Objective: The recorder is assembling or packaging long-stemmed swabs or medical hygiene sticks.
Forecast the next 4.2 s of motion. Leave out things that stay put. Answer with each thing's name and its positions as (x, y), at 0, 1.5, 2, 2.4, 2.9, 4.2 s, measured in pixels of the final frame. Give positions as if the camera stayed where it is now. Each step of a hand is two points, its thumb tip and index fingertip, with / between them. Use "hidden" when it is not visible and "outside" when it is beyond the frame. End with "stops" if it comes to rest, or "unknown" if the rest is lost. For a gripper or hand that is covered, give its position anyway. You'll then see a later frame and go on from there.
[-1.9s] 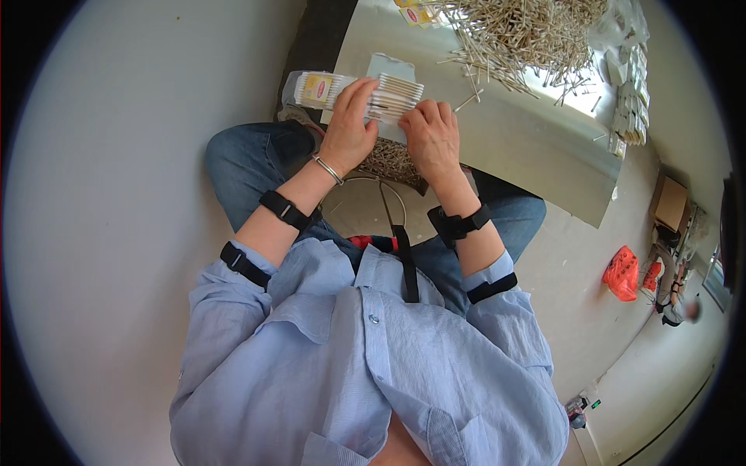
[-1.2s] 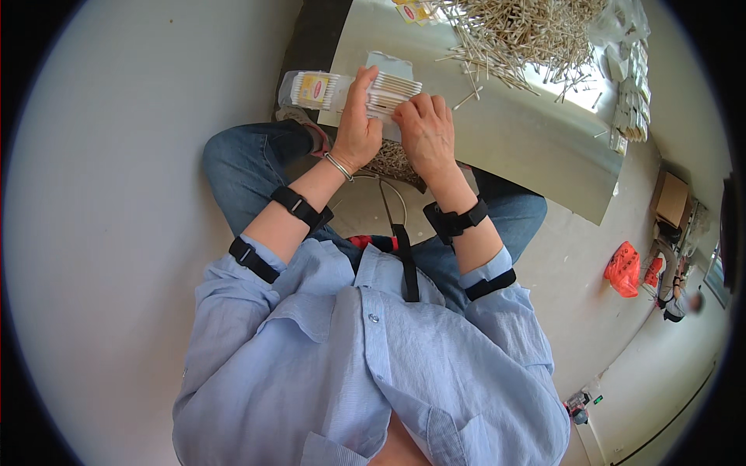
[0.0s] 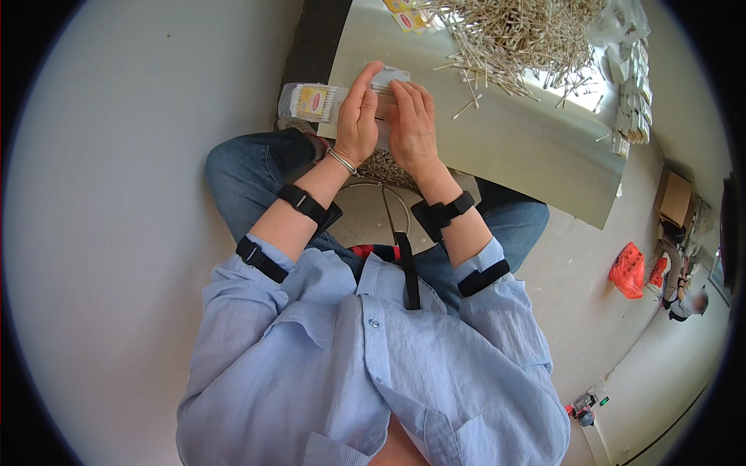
left hand: (369, 88)/(376, 64) (370, 90)/(382, 69) (371, 89)/(384, 70) (382, 122)/(384, 96) (375, 149)/(387, 117) (375, 148)/(387, 102)
right hand: (394, 112)/(394, 85) (415, 103)/(421, 79) (380, 140)/(409, 93) stops

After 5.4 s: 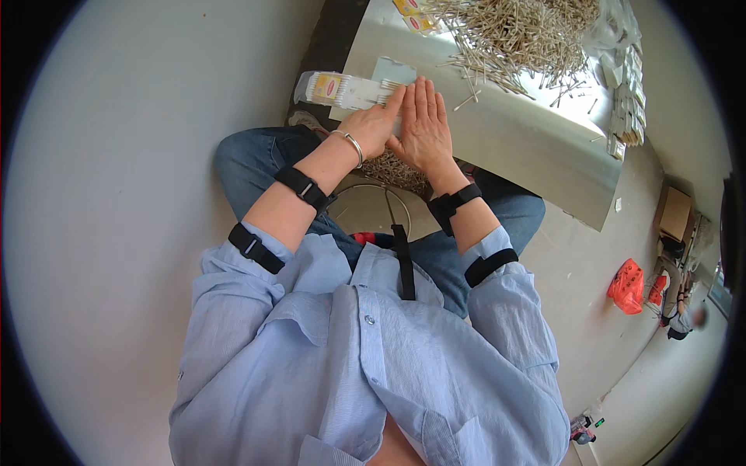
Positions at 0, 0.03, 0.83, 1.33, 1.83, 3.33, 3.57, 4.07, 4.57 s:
left hand: (379, 135)/(397, 86) (379, 134)/(397, 86) (379, 136)/(395, 83) (389, 109)/(392, 82) (396, 96)/(394, 82) (380, 82)/(384, 62) (382, 84)/(387, 63) (379, 81)/(385, 64) (382, 82)/(390, 68)

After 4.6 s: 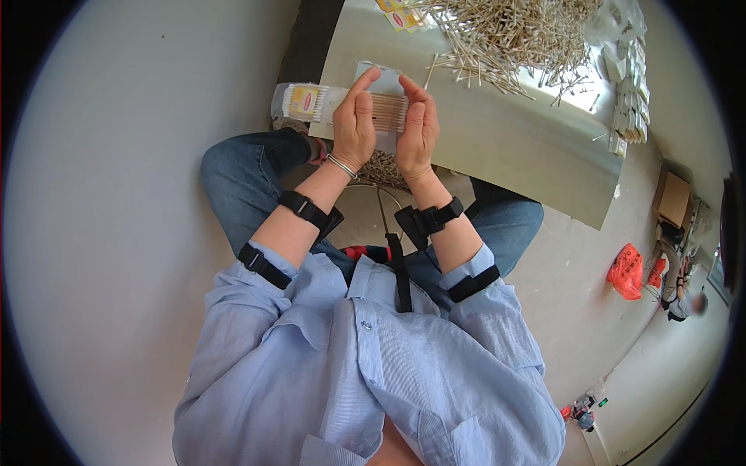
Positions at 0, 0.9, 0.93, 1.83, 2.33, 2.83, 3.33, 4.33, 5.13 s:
left hand: (366, 93)/(375, 72) (358, 88)/(372, 74) (357, 87)/(372, 72) (363, 90)/(374, 69) (369, 96)/(379, 82) (378, 103)/(377, 94) (376, 129)/(384, 95) (368, 111)/(379, 79) (272, 78)/(296, 64)
right hand: (419, 103)/(408, 81) (367, 143)/(390, 98) stops

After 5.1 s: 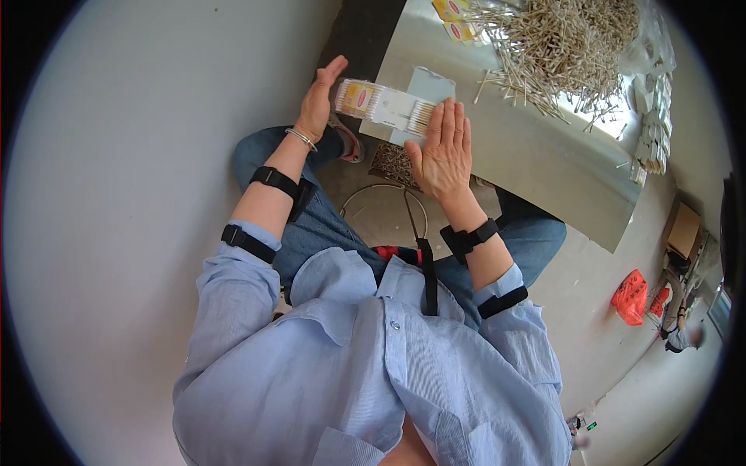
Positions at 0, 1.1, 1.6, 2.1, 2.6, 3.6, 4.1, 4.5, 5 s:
aligned bundle of cotton swabs: (428, 118) hidden (386, 103) (384, 103) (377, 102) (371, 101) (359, 93) (350, 93) (353, 95)
left hand: (321, 67)/(342, 57) (343, 70)/(362, 75) (345, 70)/(360, 78) (348, 68)/(365, 75) (356, 72)/(363, 76) (357, 71)/(363, 76) (344, 66)/(363, 66) (345, 72)/(345, 64) (441, 128)/(457, 103)

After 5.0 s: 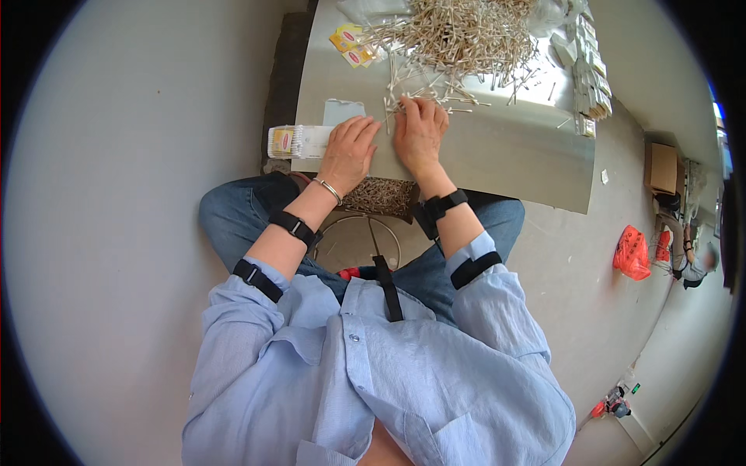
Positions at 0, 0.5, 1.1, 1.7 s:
loose handful of cotton swabs: (417, 97) (380, 122) (373, 125) (374, 128)
left hand: (370, 149)/(377, 122) (367, 148)/(371, 121) (360, 147)/(344, 110) (364, 157)/(352, 125)
right hand: (400, 117)/(403, 100) (399, 132)/(391, 121) (399, 131)/(401, 126) (392, 136)/(395, 132)

